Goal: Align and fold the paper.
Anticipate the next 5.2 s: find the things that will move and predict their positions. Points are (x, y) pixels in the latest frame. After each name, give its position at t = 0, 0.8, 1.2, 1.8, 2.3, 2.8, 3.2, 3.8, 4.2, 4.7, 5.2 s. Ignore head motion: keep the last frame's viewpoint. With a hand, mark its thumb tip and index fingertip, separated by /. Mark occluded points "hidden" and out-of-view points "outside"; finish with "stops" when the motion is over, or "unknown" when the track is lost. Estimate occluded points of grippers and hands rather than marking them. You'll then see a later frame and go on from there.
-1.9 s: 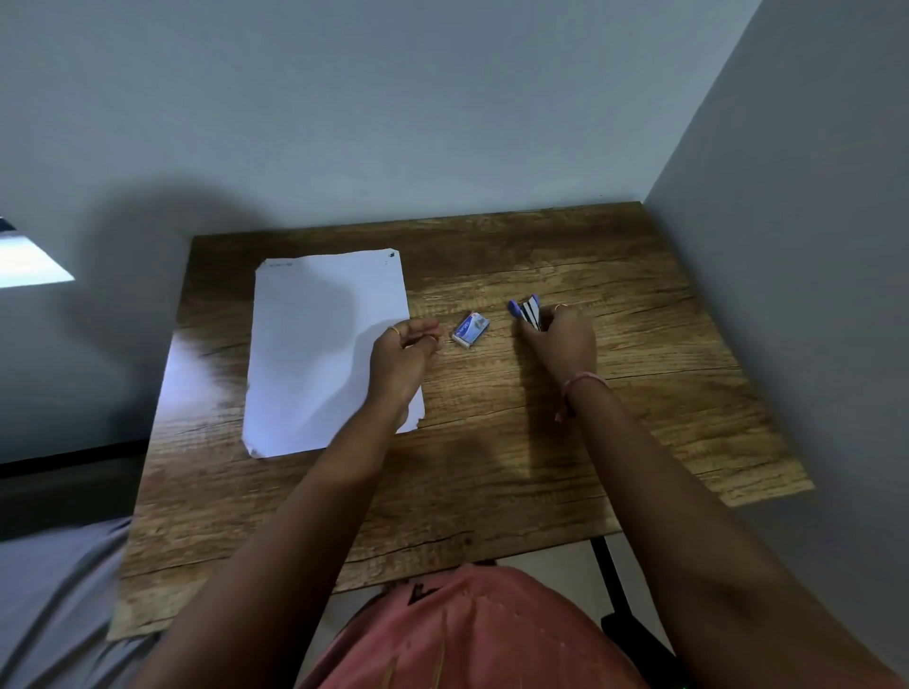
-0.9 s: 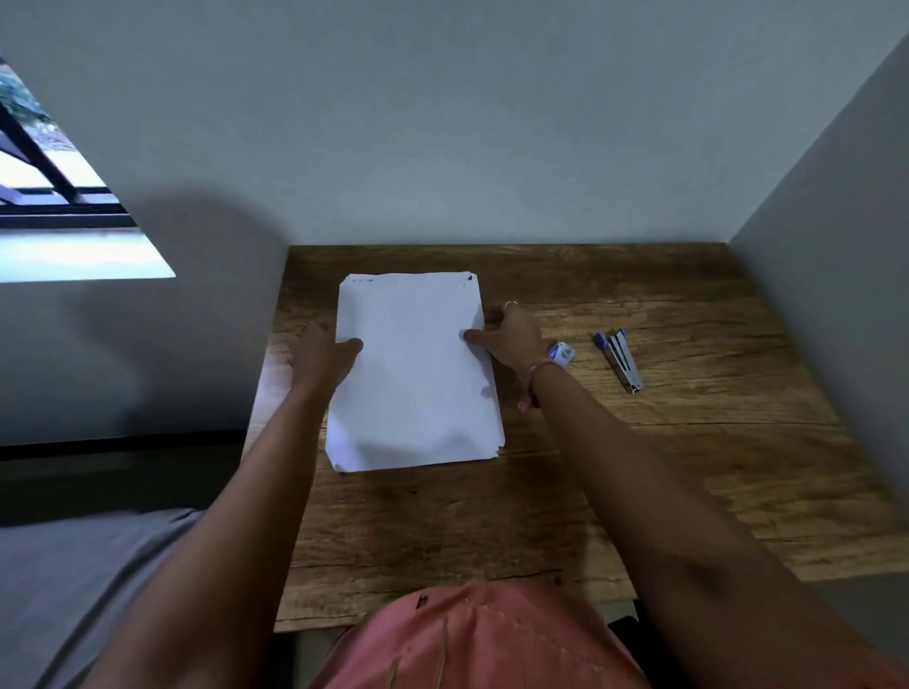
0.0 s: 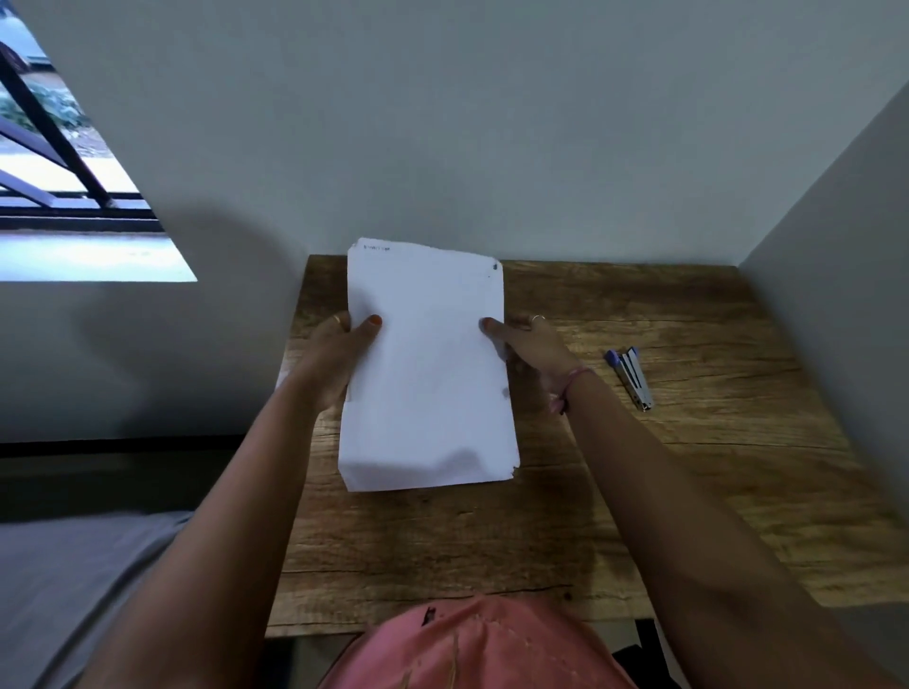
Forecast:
white paper sheets: (428, 364) (442, 304) (445, 367) (442, 359) stops
left hand: (379, 320)/(385, 319) (373, 316)/(379, 310) (388, 400)/(383, 409) (388, 372)/(369, 371) (388, 367)/(363, 362) (387, 369)/(362, 364) (388, 367)/(363, 359) (389, 367)/(364, 371) (388, 376)/(394, 357) (397, 392)/(392, 357) (395, 393)/(393, 357)
right hand: (482, 321)/(494, 329) (516, 322)/(503, 309) (512, 405)/(512, 405) (506, 362)/(516, 379) (509, 361)/(519, 370) (505, 362)/(514, 367) (504, 365)/(512, 370) (511, 370)/(523, 349) (513, 378)/(521, 357) (511, 378)/(512, 354) (402, 432)/(409, 385)

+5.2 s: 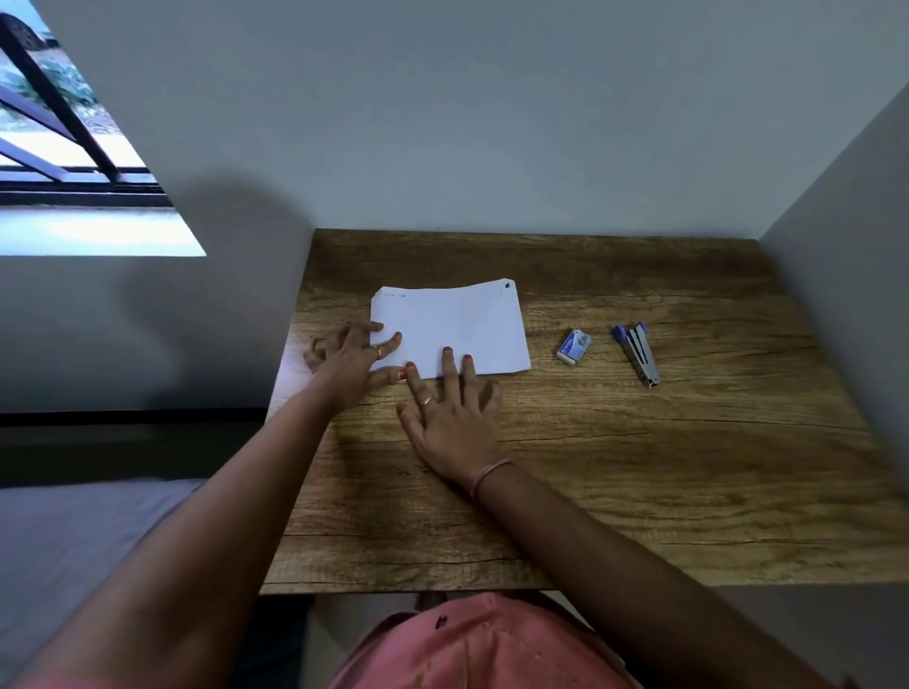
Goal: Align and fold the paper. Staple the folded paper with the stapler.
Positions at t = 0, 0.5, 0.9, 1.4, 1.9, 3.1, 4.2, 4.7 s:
white paper sheets: (450, 330) (447, 333) (446, 332) (446, 335) (453, 339) (554, 270) (565, 244) (608, 257)
blue and silver stapler: (638, 352) (638, 352) (638, 352) (638, 352) (638, 352) hidden (639, 358) (659, 386)
left hand: (398, 366)/(397, 331) (401, 371)/(395, 332) (398, 369)/(372, 323) (360, 360)/(354, 331) (418, 382)/(425, 363) (532, 321)/(516, 280) (576, 283)/(564, 214) (572, 290)/(571, 244)
right hand: (404, 404)/(411, 358) (490, 396)/(499, 355) (509, 396)/(526, 359) (502, 388)/(526, 359) (499, 383)/(510, 349) (584, 306)/(583, 286) (625, 366)/(634, 350) (633, 379)/(620, 359)

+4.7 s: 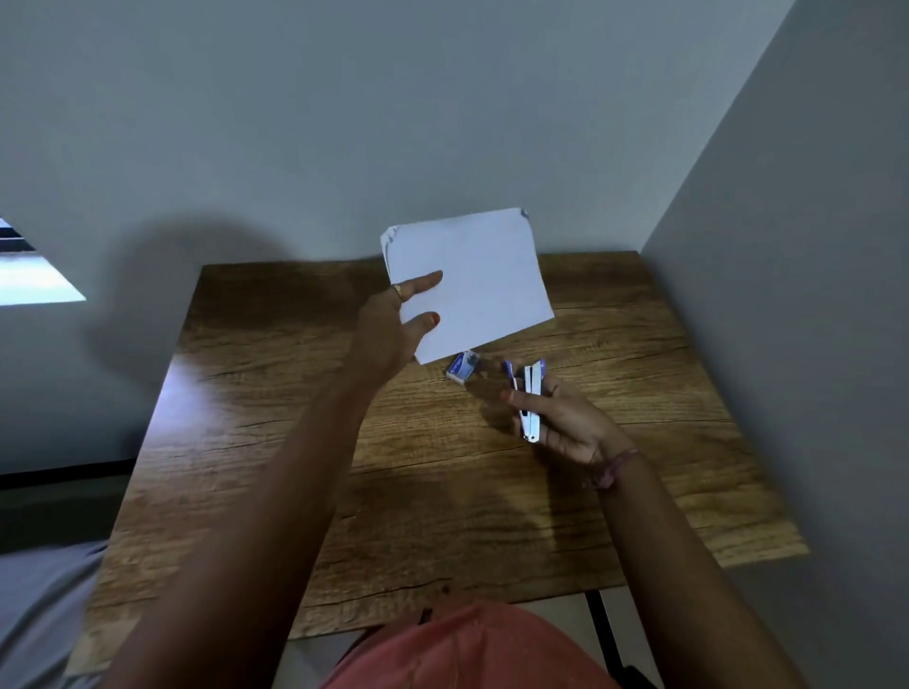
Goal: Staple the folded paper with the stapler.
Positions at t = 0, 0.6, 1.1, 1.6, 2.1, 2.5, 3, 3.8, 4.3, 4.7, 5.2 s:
white paper sheets: (469, 280) (510, 259) (543, 268) (492, 284) (488, 300) (478, 282) (531, 258) (526, 262) (533, 259) (528, 265) (483, 271)
blue and silver stapler: (528, 399) (507, 383) (513, 387) (511, 376) (507, 373) (496, 372) (526, 351) (517, 351) (513, 347) (504, 354) (522, 376)
left hand: (437, 314)/(433, 269) (482, 311)/(472, 263) (508, 317)/(505, 265) (518, 340)/(504, 320) (522, 340)/(511, 330) (484, 295)/(492, 296) (486, 286)/(495, 277) (517, 322)/(503, 299) (531, 334)/(525, 305) (504, 313)/(520, 317) (429, 291)/(445, 286)
right hand: (503, 395)/(495, 376) (512, 343)/(488, 349) (515, 348)/(498, 358) (509, 345)/(489, 340) (500, 341)/(486, 337) (495, 339)/(480, 343) (539, 322)/(515, 321) (523, 321)/(502, 313) (512, 329)/(499, 323) (507, 324)/(490, 324) (500, 385)/(503, 368)

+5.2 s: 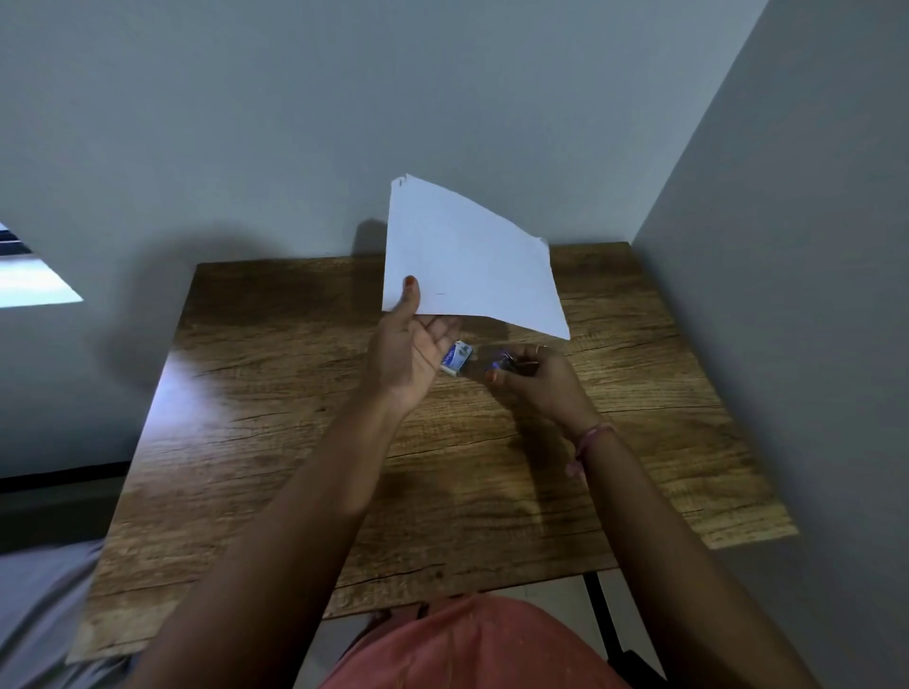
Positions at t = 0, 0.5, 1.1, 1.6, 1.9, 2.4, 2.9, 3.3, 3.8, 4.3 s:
white paper sheets: (470, 261) (469, 289) (461, 363) (419, 376) (416, 413) (422, 427) stops
left hand: (417, 282)/(433, 278) (411, 291)/(426, 287) (391, 316)/(399, 324) (372, 387)/(368, 372) (359, 389)/(359, 383) (354, 398)/(367, 391) (359, 402)/(370, 394) (362, 401)/(374, 390) (364, 410)/(379, 398) (362, 402)/(373, 396)
right hand: (490, 375)/(493, 358) (532, 348)/(539, 353) (498, 349)/(485, 350) (452, 372)/(447, 359) (451, 384)/(450, 380) (462, 398)/(445, 384) (468, 408)/(448, 391) (478, 416)/(448, 398) (477, 422)/(450, 401) (477, 425)/(450, 403)

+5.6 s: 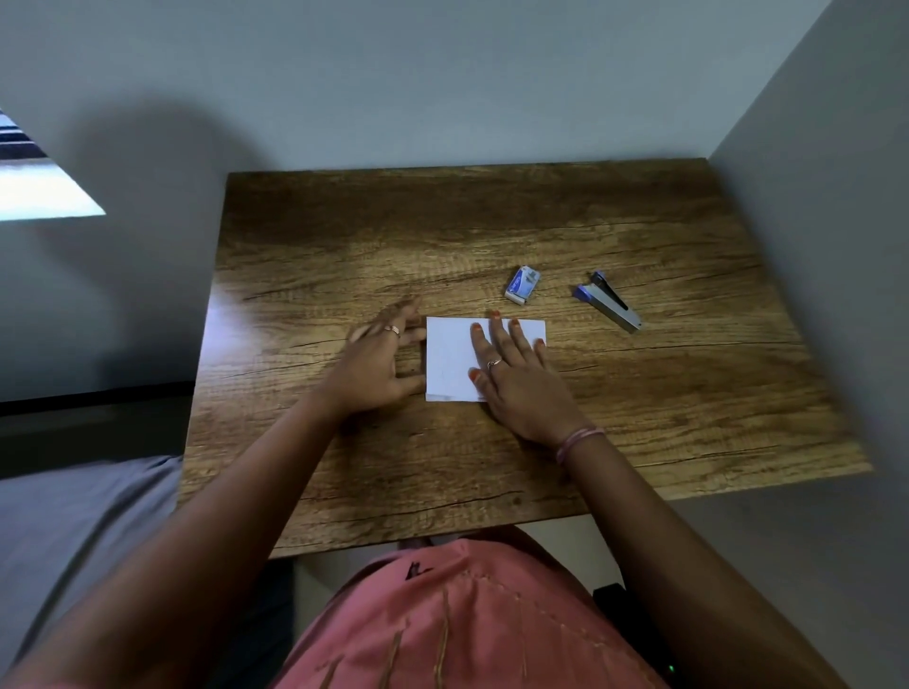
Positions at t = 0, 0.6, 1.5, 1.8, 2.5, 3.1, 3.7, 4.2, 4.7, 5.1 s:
left hand: (437, 376)/(418, 295) (437, 361)/(436, 304) (435, 362)/(424, 330) (432, 361)/(418, 346) (417, 336)/(426, 336) (443, 351)/(425, 317) (443, 356)/(426, 301) (444, 361)/(428, 311) (438, 351)/(427, 320) (435, 348)/(422, 311)
right hand: (474, 368)/(477, 321) (464, 391)/(480, 335) (504, 358)/(481, 332) (504, 386)/(482, 367) (492, 394)/(479, 365) (492, 397)/(479, 360) (488, 397)/(484, 363) stops

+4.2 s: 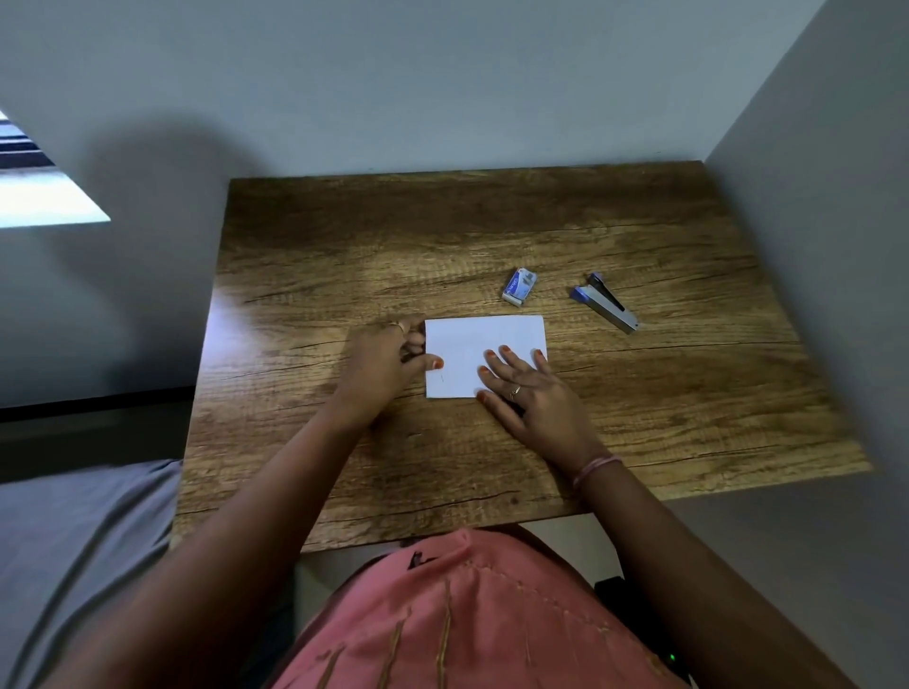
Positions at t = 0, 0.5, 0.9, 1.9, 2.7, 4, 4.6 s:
white paper sheets: (486, 357) (484, 356) (484, 355) (483, 354) (479, 357) (529, 250) (505, 226)
left hand: (441, 362)/(425, 313) (435, 352)/(425, 322) (432, 349)/(419, 312) (464, 366)/(442, 314) (468, 369)/(421, 307) (497, 293)/(510, 256) (484, 276)/(486, 241)
right hand: (485, 397)/(482, 369) (484, 393)/(481, 365) (480, 392)/(477, 364) (449, 371)/(464, 312) (490, 363)/(535, 315) (564, 297)/(560, 293) (591, 307)/(599, 280)

